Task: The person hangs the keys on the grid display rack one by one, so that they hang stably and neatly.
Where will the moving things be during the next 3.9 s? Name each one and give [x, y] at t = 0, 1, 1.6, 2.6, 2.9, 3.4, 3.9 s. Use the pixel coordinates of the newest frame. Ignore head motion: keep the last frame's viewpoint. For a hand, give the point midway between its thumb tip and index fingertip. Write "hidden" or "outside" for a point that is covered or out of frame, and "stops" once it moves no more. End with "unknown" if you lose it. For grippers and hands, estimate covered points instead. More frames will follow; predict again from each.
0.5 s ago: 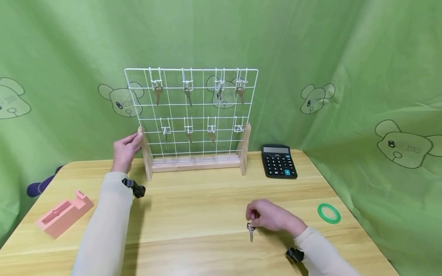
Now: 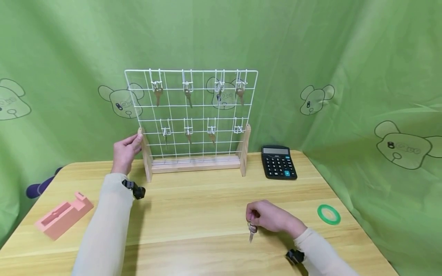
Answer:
metal key with ring: [251, 232] [247, 211] [244, 196] [244, 178] [244, 172] [244, 160] [244, 147]
right hand: [260, 220] [259, 203] [256, 189] [257, 172] [256, 163] [255, 151] [256, 138]

